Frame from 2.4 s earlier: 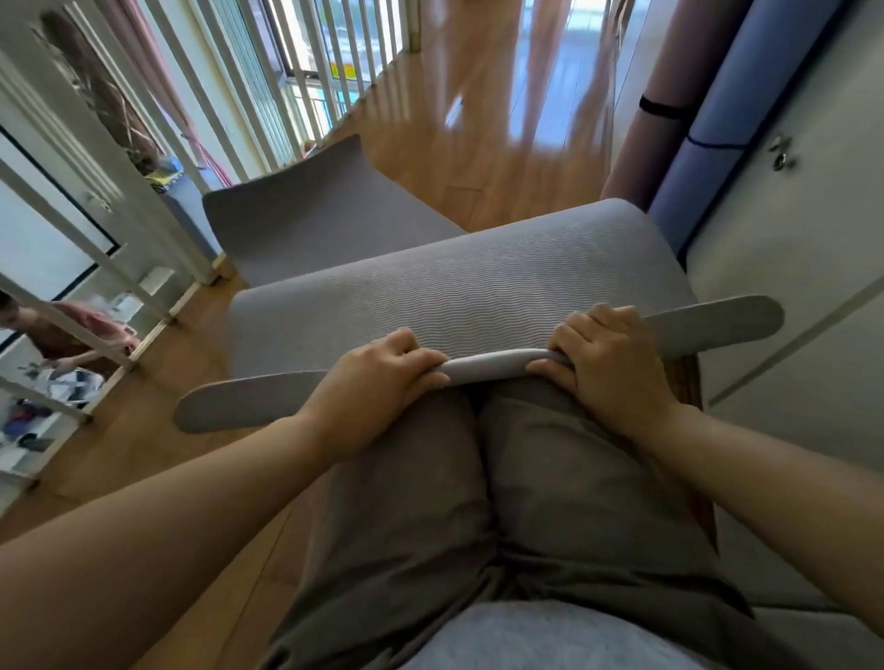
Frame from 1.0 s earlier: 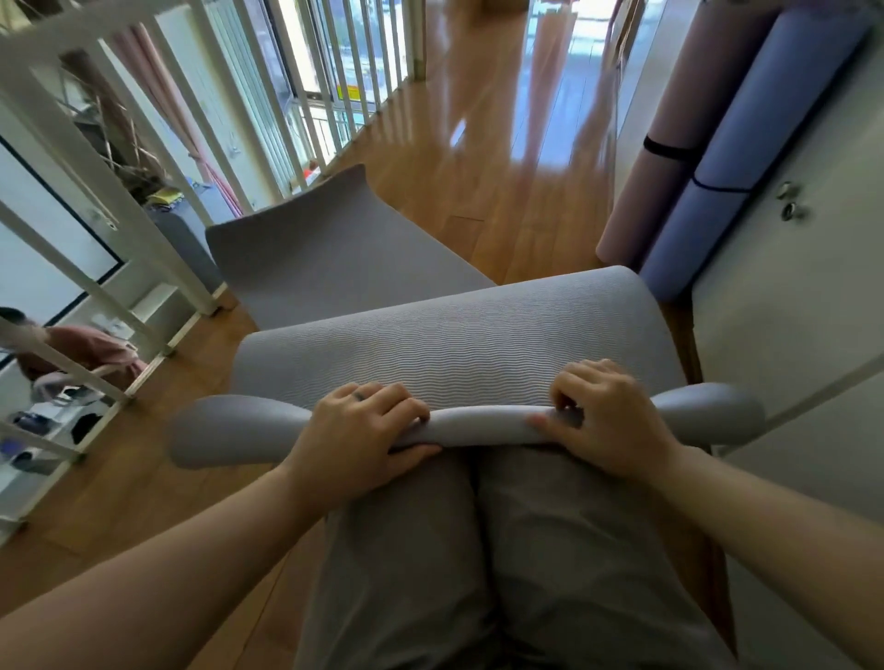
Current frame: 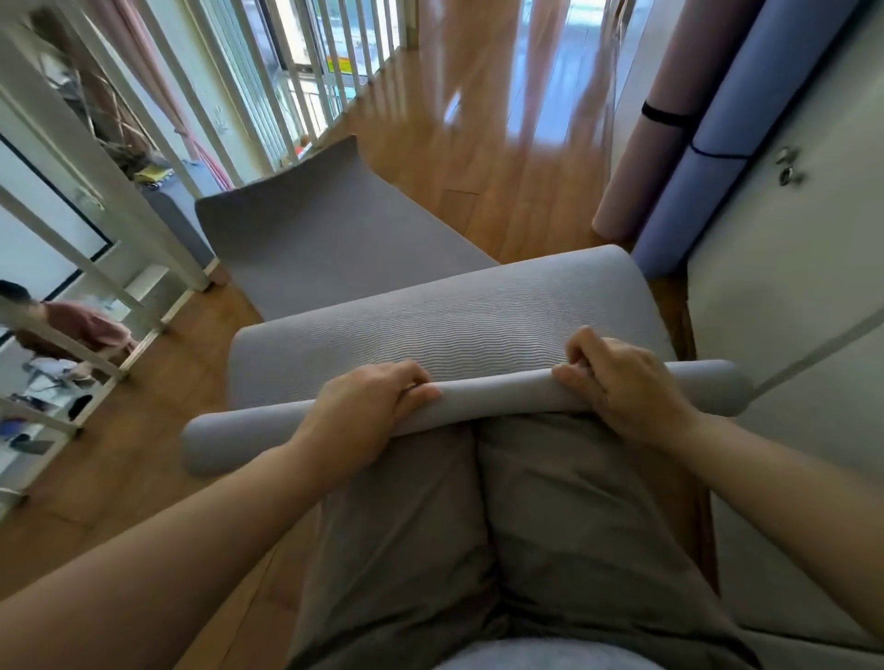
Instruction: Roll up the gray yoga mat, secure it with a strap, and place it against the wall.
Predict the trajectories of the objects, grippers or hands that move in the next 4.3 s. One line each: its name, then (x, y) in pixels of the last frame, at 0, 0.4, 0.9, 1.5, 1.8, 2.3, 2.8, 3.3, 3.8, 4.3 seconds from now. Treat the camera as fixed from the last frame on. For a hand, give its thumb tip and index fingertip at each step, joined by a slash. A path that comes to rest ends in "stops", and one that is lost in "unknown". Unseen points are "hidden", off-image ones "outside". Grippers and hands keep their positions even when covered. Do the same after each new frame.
gray yoga mat: (442, 325) (443, 306) (447, 312) (452, 311) (455, 344) (441, 316) (441, 310) (448, 302) (451, 325) (450, 342)
left hand: (441, 379)/(425, 384) (444, 351)/(430, 352) (444, 382)/(425, 365) (422, 392)/(404, 358) (444, 440)/(432, 394) (452, 375)/(449, 361) (465, 390)/(455, 345) (467, 377)/(469, 319) (455, 404)/(478, 330) (459, 450)/(475, 370)
right hand: (554, 362)/(572, 364) (529, 330)/(553, 363) (542, 400)/(571, 354) (537, 347)/(564, 330) (550, 406)/(578, 389) (523, 342)/(551, 343) (511, 318)/(539, 327) (491, 378)/(512, 327) (524, 406)/(518, 352) (498, 441)/(527, 390)

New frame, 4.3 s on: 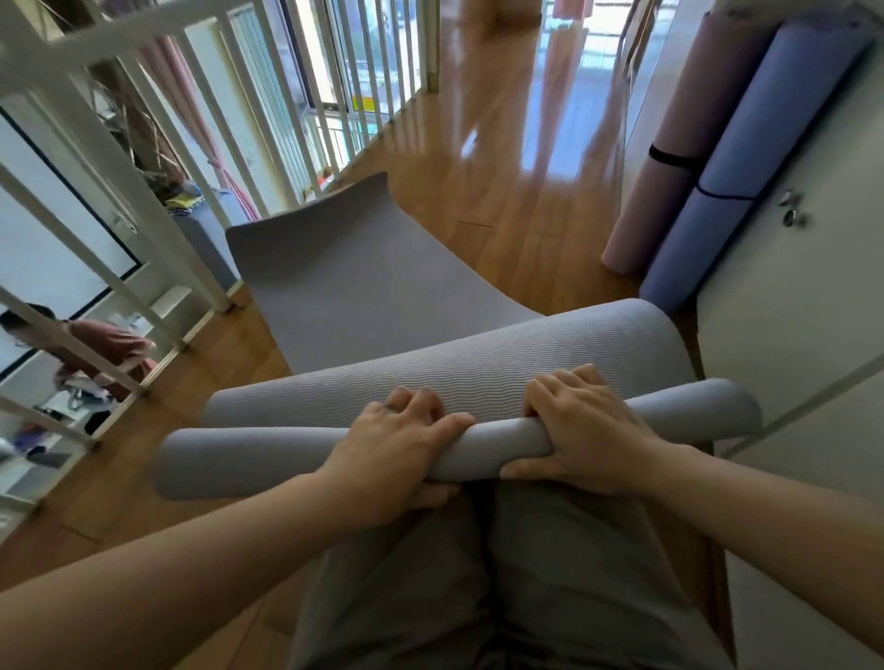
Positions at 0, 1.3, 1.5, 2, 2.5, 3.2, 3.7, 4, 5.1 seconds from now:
gray yoga mat: (456, 370) (461, 350) (468, 334) (462, 378) (471, 370) (472, 354) (464, 366) (472, 382) (473, 377)
left hand: (462, 476)/(479, 398) (461, 414)/(467, 372) (457, 403)/(470, 342) (430, 478)/(453, 413) (454, 465)/(460, 405) (456, 420)/(469, 358) (450, 403)/(468, 323) (449, 483)/(468, 405) (451, 416)/(474, 342)
right hand: (498, 468)/(529, 419) (496, 408)/(500, 359) (495, 398)/(493, 358) (498, 476)/(491, 425) (509, 484)/(502, 411) (487, 422)/(478, 371) (494, 428)/(471, 371) (495, 503)/(478, 417) (489, 430)/(477, 362)

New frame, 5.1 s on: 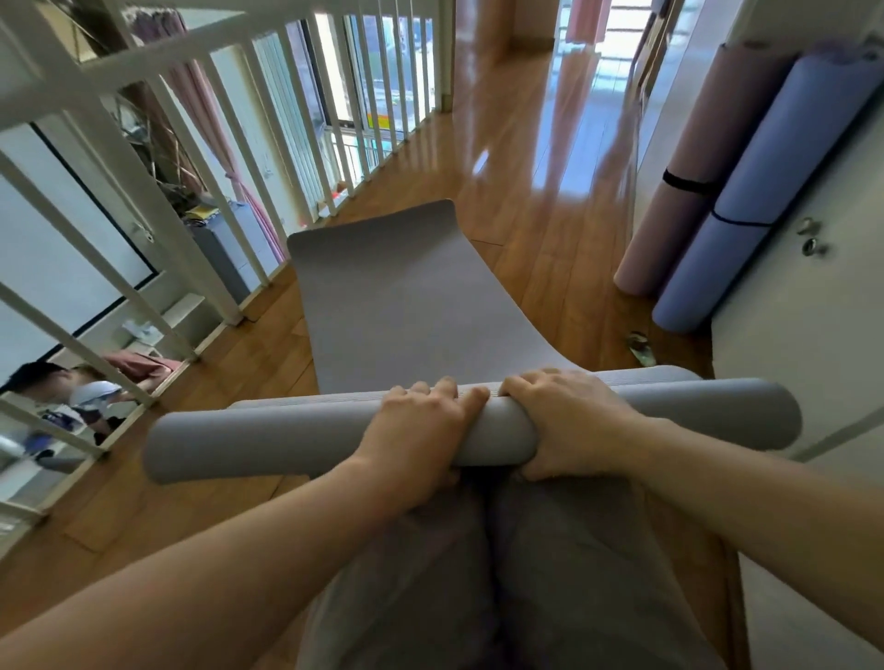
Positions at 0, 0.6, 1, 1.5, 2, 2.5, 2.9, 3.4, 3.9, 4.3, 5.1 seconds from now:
gray yoga mat: (486, 407) (507, 448) (484, 423) (482, 427) (491, 403) (486, 437) (502, 440) (491, 429) (485, 412) (488, 404) (493, 443)
left hand: (463, 447)/(487, 372) (486, 461)/(520, 381) (470, 538)/(498, 445) (475, 488)/(493, 400) (478, 429)/(494, 344) (489, 555)/(512, 448) (490, 514)/(497, 415) (490, 488)/(495, 403) (473, 468)/(485, 390) (468, 435)/(482, 351) (477, 505)/(487, 407)
right hand: (502, 464)/(491, 392) (521, 507)/(513, 428) (505, 531)/(491, 457) (495, 489)/(478, 403) (500, 452)/(479, 384) (519, 589)/(486, 461) (526, 524)/(499, 443) (507, 489)/(490, 411) (487, 464)/(481, 390) (490, 454)/(479, 384) (516, 512)/(482, 417)

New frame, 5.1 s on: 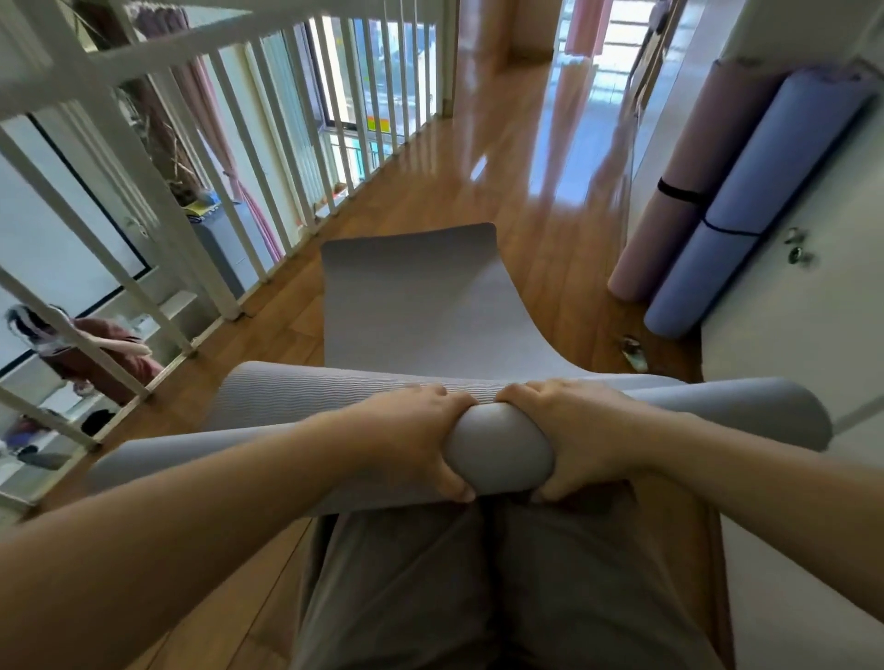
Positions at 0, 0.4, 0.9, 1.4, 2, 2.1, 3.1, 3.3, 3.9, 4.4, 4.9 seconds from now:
gray yoga mat: (495, 428) (482, 420) (474, 405) (488, 456) (490, 422) (492, 417) (543, 471) (535, 454) (517, 410) (512, 384) (515, 468)
left hand: (479, 486)/(488, 395) (476, 470)/(490, 384) (466, 443)/(473, 354) (476, 520)/(487, 421) (486, 471)/(487, 384) (487, 460)/(488, 384) (529, 523)/(549, 412) (525, 507)/(536, 409) (508, 451)/(519, 356) (493, 411)/(505, 320) (487, 518)/(510, 398)
right hand: (516, 493)/(484, 404) (490, 474)/(476, 383) (487, 464)/(476, 371) (498, 510)/(476, 422) (500, 483)/(483, 380) (501, 472)/(489, 382) (554, 524)/(529, 428) (561, 532)/(532, 405) (521, 460)/(508, 362) (529, 428)/(503, 354) (528, 538)/(494, 428)

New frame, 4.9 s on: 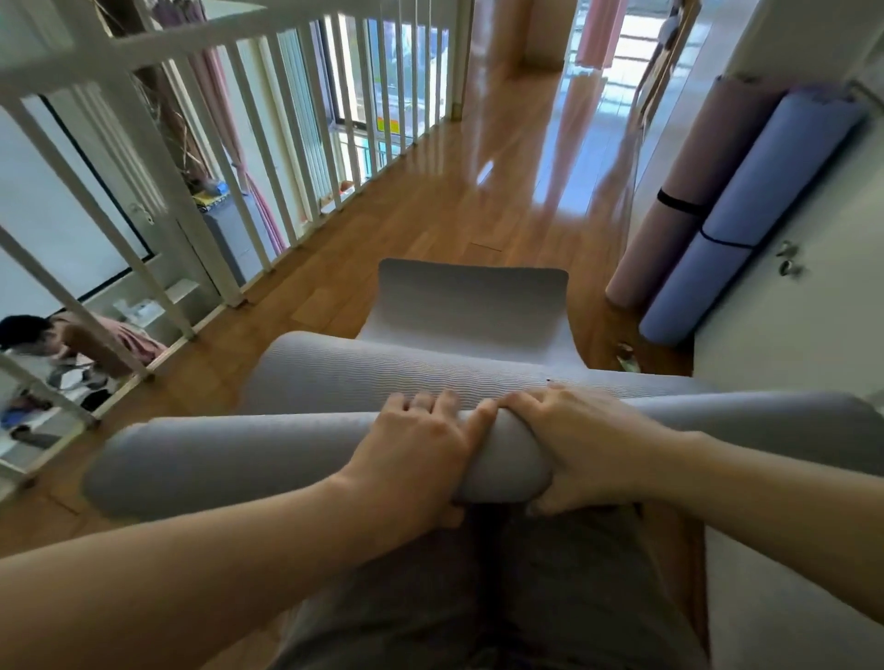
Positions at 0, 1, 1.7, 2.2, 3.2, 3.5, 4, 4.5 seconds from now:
gray yoga mat: (503, 445) (492, 381) (495, 404) (493, 428) (491, 379) (505, 375) (503, 427) (497, 392)
left hand: (474, 491)/(502, 378) (477, 419)/(485, 323) (472, 437)/(493, 319) (484, 474)/(495, 370) (485, 414)/(491, 327) (506, 412)/(502, 327) (500, 467)/(496, 363) (508, 431)/(491, 359)
right hand: (512, 509)/(485, 408) (492, 422)/(481, 336) (497, 459)/(479, 344) (501, 491)/(484, 374) (491, 429)/(498, 336) (500, 414)/(492, 318) (498, 481)/(480, 374) (495, 446)/(487, 344)

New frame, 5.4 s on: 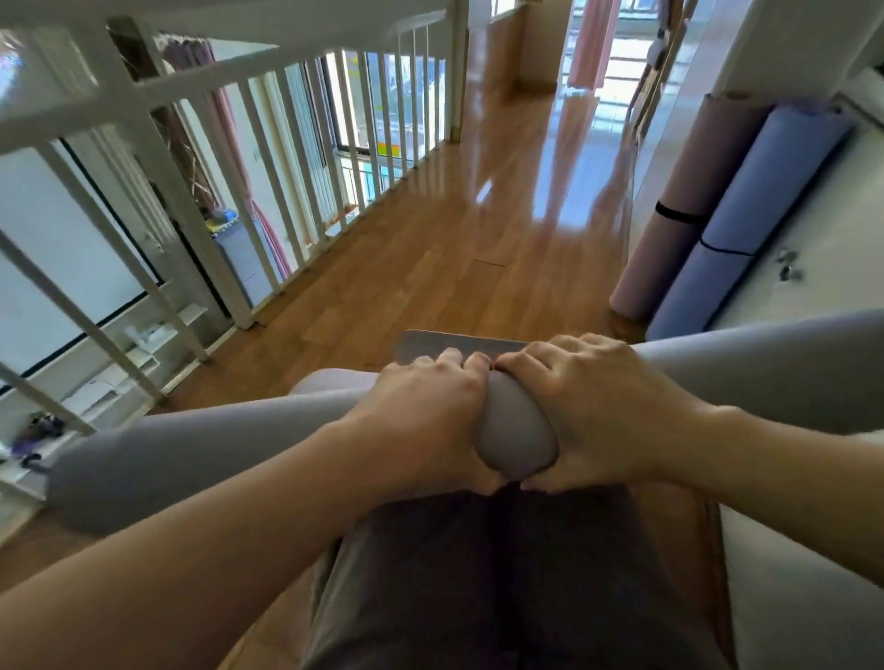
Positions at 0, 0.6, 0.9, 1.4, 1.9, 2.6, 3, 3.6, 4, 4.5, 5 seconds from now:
gray yoga mat: (512, 426) (523, 440) (510, 426) (506, 404) (510, 393) (514, 432) (516, 405) (511, 383) (520, 426) (512, 429) (505, 401)
left hand: (513, 470)/(500, 359) (511, 492)/(510, 374) (505, 469)/(501, 380) (504, 445)/(498, 356) (504, 428)/(502, 333) (504, 472)/(508, 383) (519, 446)/(510, 350) (510, 417)/(502, 327) (524, 474)/(513, 375) (511, 444)/(502, 366) (511, 431)/(499, 348)
right hand: (507, 488)/(495, 371) (522, 491)/(492, 379) (513, 485)/(493, 365) (519, 470)/(501, 345) (516, 435)/(498, 338) (527, 494)/(498, 369) (528, 455)/(495, 353) (520, 427)/(492, 341) (539, 480)/(491, 387) (527, 480)/(483, 371) (516, 456)/(493, 338)

